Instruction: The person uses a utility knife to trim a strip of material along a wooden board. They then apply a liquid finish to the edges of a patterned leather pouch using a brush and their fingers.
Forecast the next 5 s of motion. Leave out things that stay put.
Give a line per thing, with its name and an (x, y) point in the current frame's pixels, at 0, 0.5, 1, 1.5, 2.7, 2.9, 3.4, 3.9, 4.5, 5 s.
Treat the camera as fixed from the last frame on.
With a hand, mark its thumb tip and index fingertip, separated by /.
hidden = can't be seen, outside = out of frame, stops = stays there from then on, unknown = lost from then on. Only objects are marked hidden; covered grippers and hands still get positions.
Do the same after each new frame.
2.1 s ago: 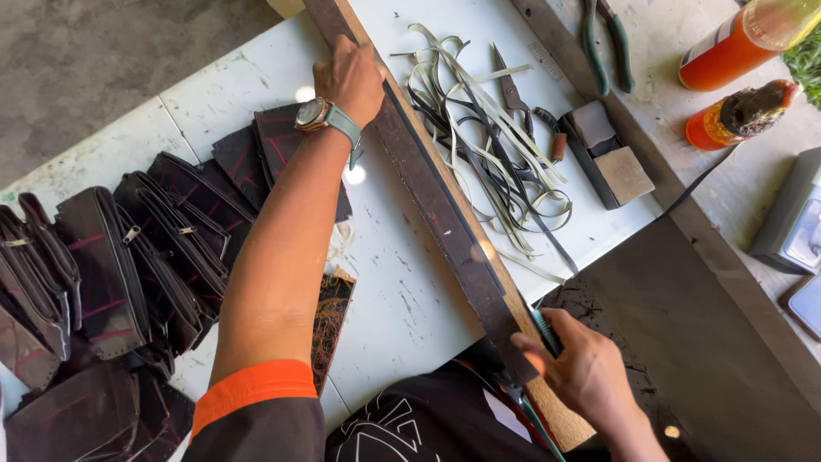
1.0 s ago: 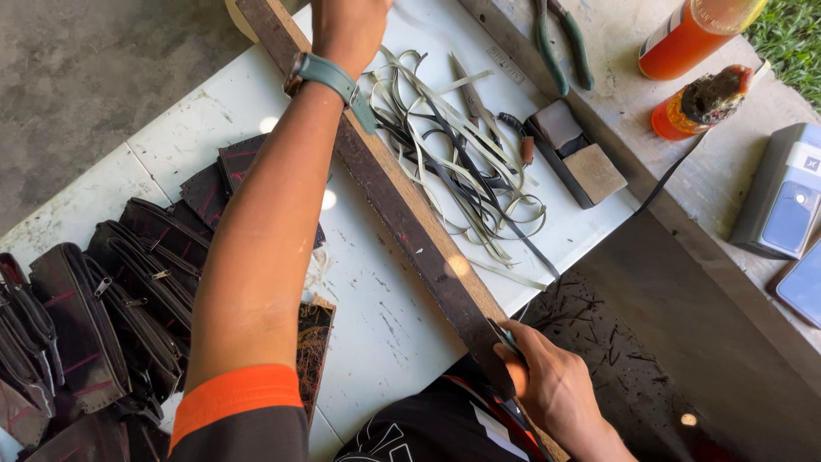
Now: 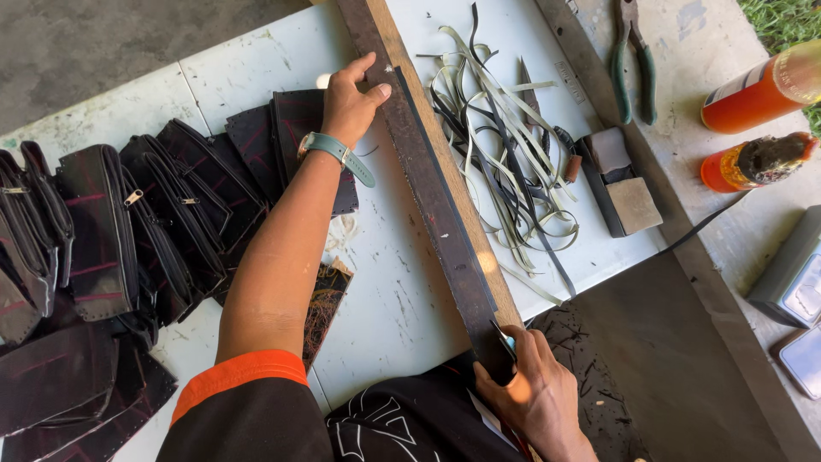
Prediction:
light blue utility knife: (507, 341) (504, 344) (502, 344) (502, 342) (413, 79) (407, 79) (417, 101) (435, 145) (455, 186) (453, 190)
long dark metal ruler: (423, 186) (426, 187) (424, 186) (428, 193) (438, 180) (437, 181) (445, 197) (447, 193) (442, 185) (438, 190)
left hand: (387, 89)/(373, 55) (386, 93)/(372, 60) (405, 138)/(381, 73) (406, 153)/(383, 78) (420, 154)/(386, 76) (418, 152)/(385, 76) (419, 157)/(386, 80) (426, 158)/(390, 82) (425, 151)/(403, 93) (451, 236)/(423, 150)
right hand: (477, 368)/(505, 325) (476, 366)/(500, 327) (476, 367)/(502, 330) (475, 365)/(501, 327) (410, 82)/(433, 85) (408, 86)/(429, 89) (419, 113)/(432, 118) (435, 151)/(453, 157) (453, 193)/(474, 200) (450, 195)/(470, 201)

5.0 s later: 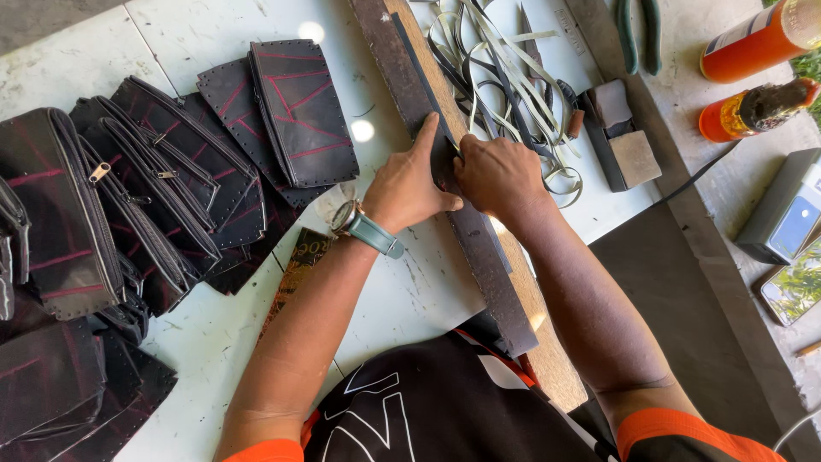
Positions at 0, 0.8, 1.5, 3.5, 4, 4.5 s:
light blue utility knife: (458, 153) (478, 194) (503, 261) (589, 263) (582, 205) (591, 203)
long dark metal ruler: (436, 151) (441, 157) (452, 176) (427, 151) stops
long black leather strip: (445, 132) (445, 132) (445, 132) (445, 132) (445, 132) (457, 152)
right hand: (455, 160)/(475, 165) (484, 209)/(496, 211) (505, 276)/(523, 284) (584, 263)/(587, 265) (579, 215)/(594, 182) (580, 209)/(610, 182)

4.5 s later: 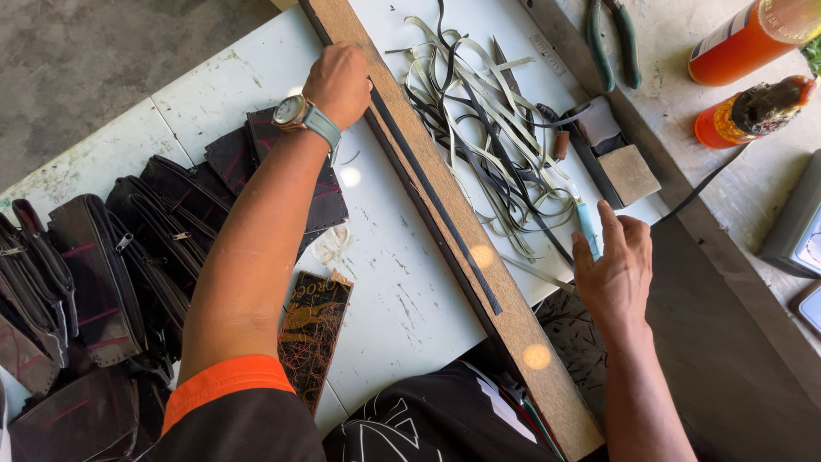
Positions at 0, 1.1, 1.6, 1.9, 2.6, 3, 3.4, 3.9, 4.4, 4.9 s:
long black leather strip: (435, 200) (431, 138) (449, 174) (454, 175) (450, 174) (448, 173) (448, 169) (446, 170) (442, 165) (441, 161)
left hand: (366, 81)/(359, 81) (338, 18)/(326, 21) (382, 70)/(380, 45) (380, 68)/(378, 40) (377, 67)/(375, 42) (374, 67)/(372, 41) (369, 66)/(368, 41) (365, 60)/(367, 39) (363, 55)/(364, 53) (369, 57)/(360, 53)
right hand: (576, 235)/(603, 205) (501, 267)/(481, 253) (510, 294)/(517, 281) (523, 290)/(524, 281) (513, 295)/(524, 299) (513, 297)/(525, 297) (511, 297)/(522, 285) (512, 298)/(520, 288) (512, 300)/(523, 290) (503, 290)/(512, 265)

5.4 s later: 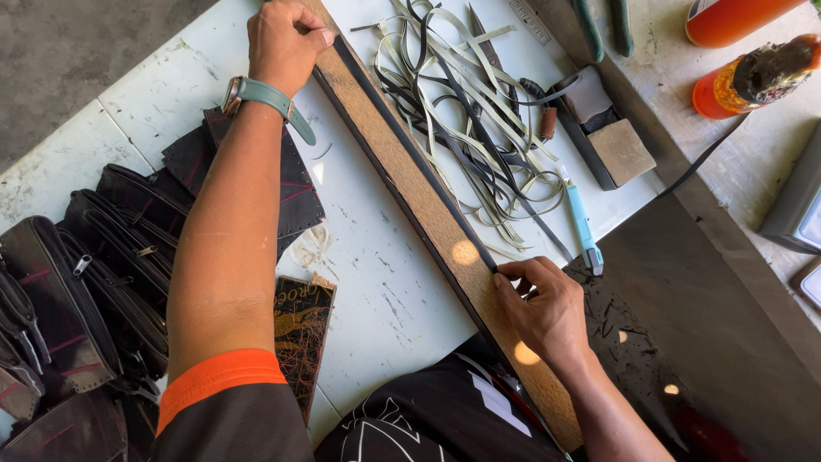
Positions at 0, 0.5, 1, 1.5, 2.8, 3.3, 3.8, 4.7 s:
long dark metal ruler: (398, 201) (398, 201) (398, 201) (398, 201) (357, 176) (368, 205) (388, 201) (396, 191)
long black leather strip: (416, 154) (421, 154) (407, 173) stops
left hand: (330, 31)/(319, 28) (321, 32)/(315, 28) (312, 43)/(306, 31) (312, 68)/(282, 20) (386, 231)/(382, 209) (380, 221)/(371, 198) (370, 174)/(329, 133) (367, 150)/(331, 103)
right hand: (500, 281)/(503, 274) (504, 296)/(513, 265) (510, 323)/(530, 282) (498, 378)/(527, 304) (483, 393)/(468, 353) (486, 397)/(482, 345) (497, 381)/(507, 319) (483, 367)/(496, 311)

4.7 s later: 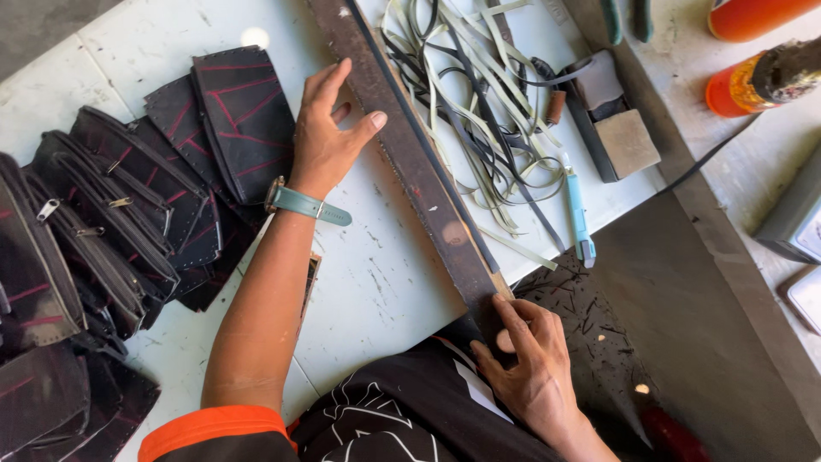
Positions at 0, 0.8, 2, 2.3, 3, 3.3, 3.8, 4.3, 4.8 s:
light blue utility knife: (577, 216) (577, 216) (577, 216) (577, 216) (577, 216) (577, 216) (617, 222) (452, 58) (374, 10)
left hand: (381, 115)/(348, 59) (380, 116)/(344, 61) (378, 114)/(344, 60) (378, 114)/(343, 61) (386, 116)/(357, 56) (393, 117)/(382, 73) (384, 106)/(364, 54) (386, 109)/(343, 5) (387, 110)/(346, 12)
right hand: (478, 348)/(498, 294) (483, 344)/(501, 299) (481, 341)/(495, 301) (483, 342)/(496, 301) (484, 343)/(499, 302) (576, 239)/(601, 219) (614, 235)/(621, 218) (454, 72)/(473, 87) (374, 13)/(400, 25)

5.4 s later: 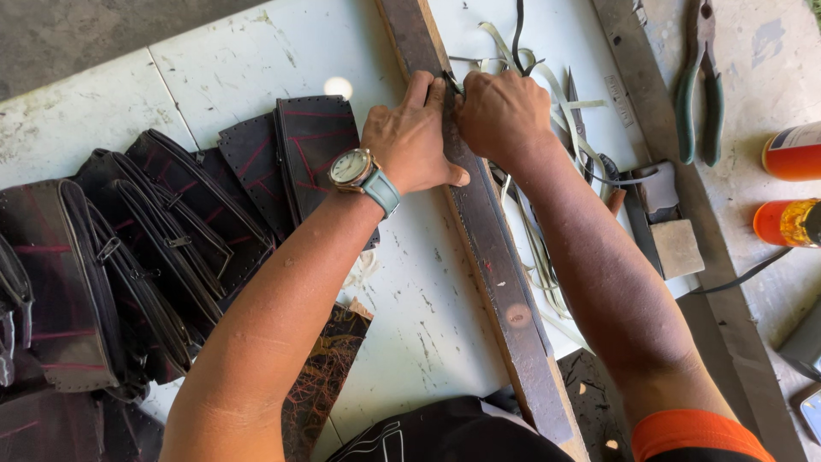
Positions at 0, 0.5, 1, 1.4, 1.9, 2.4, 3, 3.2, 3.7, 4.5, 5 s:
light blue utility knife: (455, 87) (478, 156) (507, 224) (515, 252) (512, 253) (568, 223) (464, 98) (458, 98) (470, 140) (497, 194) (507, 233)
long dark metal ruler: (481, 231) (482, 234) (486, 235) (478, 236) (482, 241) (487, 246) (484, 245) (485, 245) (489, 244) (490, 238) (486, 238)
left hand: (460, 185)/(432, 78) (460, 185)/(430, 87) (458, 183)/(432, 76) (460, 180)/(437, 118) (473, 231)/(449, 139) (469, 181)/(460, 133) (463, 198)/(435, 98) (465, 197)/(441, 102) (465, 197)/(431, 100) (478, 225)/(458, 143) (470, 221)/(476, 140)
right hand: (460, 99)/(481, 109) (478, 168)/(499, 175) (505, 230)/(525, 244) (510, 254)/(531, 267) (510, 259)/(530, 272) (559, 227)/(577, 244) (462, 104)/(482, 109) (458, 109)/(479, 110) (468, 150)/(492, 158) (498, 208)/(518, 215) (507, 236)/(528, 245)

